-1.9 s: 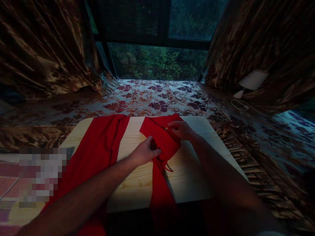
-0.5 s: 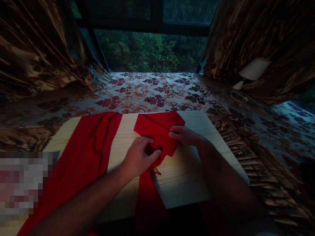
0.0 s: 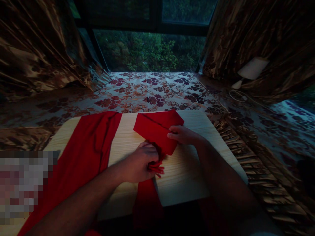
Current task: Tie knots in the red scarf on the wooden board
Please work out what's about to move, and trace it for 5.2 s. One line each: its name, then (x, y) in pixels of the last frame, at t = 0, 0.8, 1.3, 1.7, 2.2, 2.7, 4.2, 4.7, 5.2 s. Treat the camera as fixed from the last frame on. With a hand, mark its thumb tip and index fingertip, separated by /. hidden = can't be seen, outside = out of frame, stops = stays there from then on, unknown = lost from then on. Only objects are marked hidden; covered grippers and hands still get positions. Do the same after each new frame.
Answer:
red fringed scarf: (158, 136) (158, 138) (158, 138) (158, 141) (153, 143) (154, 141) (151, 139) (152, 132) (153, 135)
left hand: (156, 170)/(155, 168) (153, 160)/(152, 148) (157, 164)/(148, 140) (152, 182)/(157, 166) (140, 154)/(141, 146) (135, 121)/(132, 123) (148, 134)/(153, 127) (146, 141)/(152, 137) (146, 141)/(152, 136)
right hand: (167, 136)/(173, 137) (167, 136)/(173, 137) (167, 136)/(173, 137) (167, 137)/(170, 137) (162, 139)/(166, 140) (173, 122)/(176, 118) (158, 133)/(154, 126) (146, 155)/(143, 156) (140, 170)/(129, 157)

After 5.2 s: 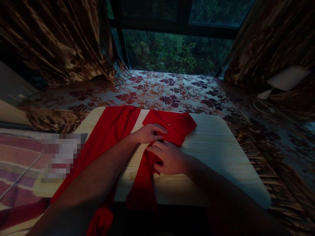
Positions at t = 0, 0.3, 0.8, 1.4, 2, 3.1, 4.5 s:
red fringed scarf: (169, 134) (169, 134) (162, 141) (167, 140) (167, 139) (168, 131) (175, 127)
left hand: (162, 138)/(168, 135) (162, 138)/(168, 134) (159, 137)/(164, 139) (165, 143)/(174, 135) (163, 142)/(172, 133) (168, 126)/(166, 124) (167, 144)/(172, 141)
right hand: (155, 164)/(146, 150) (161, 163)/(153, 160) (167, 144)/(163, 141) (185, 129)/(181, 122) (177, 139)/(172, 135) (165, 135)/(165, 139) (197, 117)/(195, 117)

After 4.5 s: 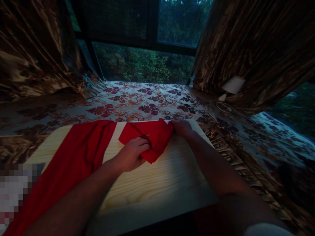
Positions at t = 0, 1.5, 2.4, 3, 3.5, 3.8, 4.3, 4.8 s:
red fringed scarf: (154, 136) (152, 141) (153, 142) (153, 145) (153, 145) (153, 145) (149, 147) (151, 146)
left hand: (147, 156)/(151, 151) (156, 167)/(163, 149) (153, 171)/(159, 143) (153, 162)/(159, 147) (152, 159)/(157, 146) (151, 154)/(154, 141) unknown
right hand: (173, 123)/(172, 123) (176, 122)/(174, 121) (165, 123)/(164, 126) (170, 129)/(173, 130) (157, 135)/(158, 135) (165, 128)/(163, 130) (186, 124)/(185, 122) (198, 120)/(192, 121)

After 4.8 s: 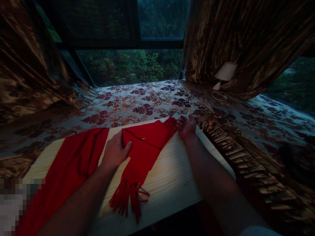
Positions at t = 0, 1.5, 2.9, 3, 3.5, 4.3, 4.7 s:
left hand: (130, 141)/(122, 130) (131, 142)/(122, 131) (132, 141)/(122, 131) (131, 141)/(122, 131) (131, 141)/(122, 131) (135, 149)/(139, 139) (126, 140)/(117, 130)
right hand: (190, 113)/(183, 116) (227, 150)/(212, 149) (195, 115)/(184, 116) (202, 116)/(190, 116) (226, 145)/(212, 146) (160, 123)/(158, 124) (155, 125)/(157, 125)

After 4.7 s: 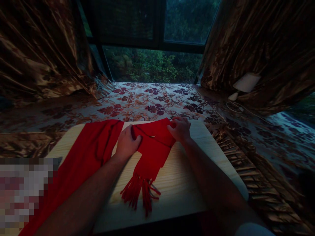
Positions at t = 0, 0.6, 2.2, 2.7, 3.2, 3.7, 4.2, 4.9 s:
red fringed scarf: (155, 147) (155, 147) (157, 149) (153, 150) (153, 150) (154, 151) (154, 151) (153, 153)
left hand: (140, 135)/(133, 125) (137, 133)/(131, 124) (155, 157)/(160, 149) (132, 131)/(129, 126) (140, 135)/(138, 127) (143, 139)/(143, 132) (135, 132)/(133, 123) (126, 129)/(122, 126)
right hand: (169, 126)/(171, 126) (174, 125)/(174, 125) (193, 119)/(191, 118) (205, 120)/(200, 117) (176, 125)/(172, 127) (188, 120)/(186, 121) (188, 123)/(189, 118) (169, 140)/(165, 141)

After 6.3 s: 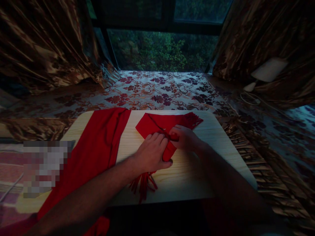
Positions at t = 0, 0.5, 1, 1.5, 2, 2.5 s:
red fringed scarf: (163, 134) (163, 133) (163, 133) (164, 133) (166, 134) (170, 129)
left hand: (172, 161)/(166, 145) (168, 153)/(168, 148) (173, 157)/(176, 138) (171, 159)/(176, 138) (170, 155)/(164, 149) (162, 148)/(158, 148)
right hand: (171, 140)/(171, 137) (173, 137)/(166, 129) (173, 137)/(169, 134) (173, 135)/(166, 130) (176, 127)/(176, 129) (200, 112)/(195, 117)

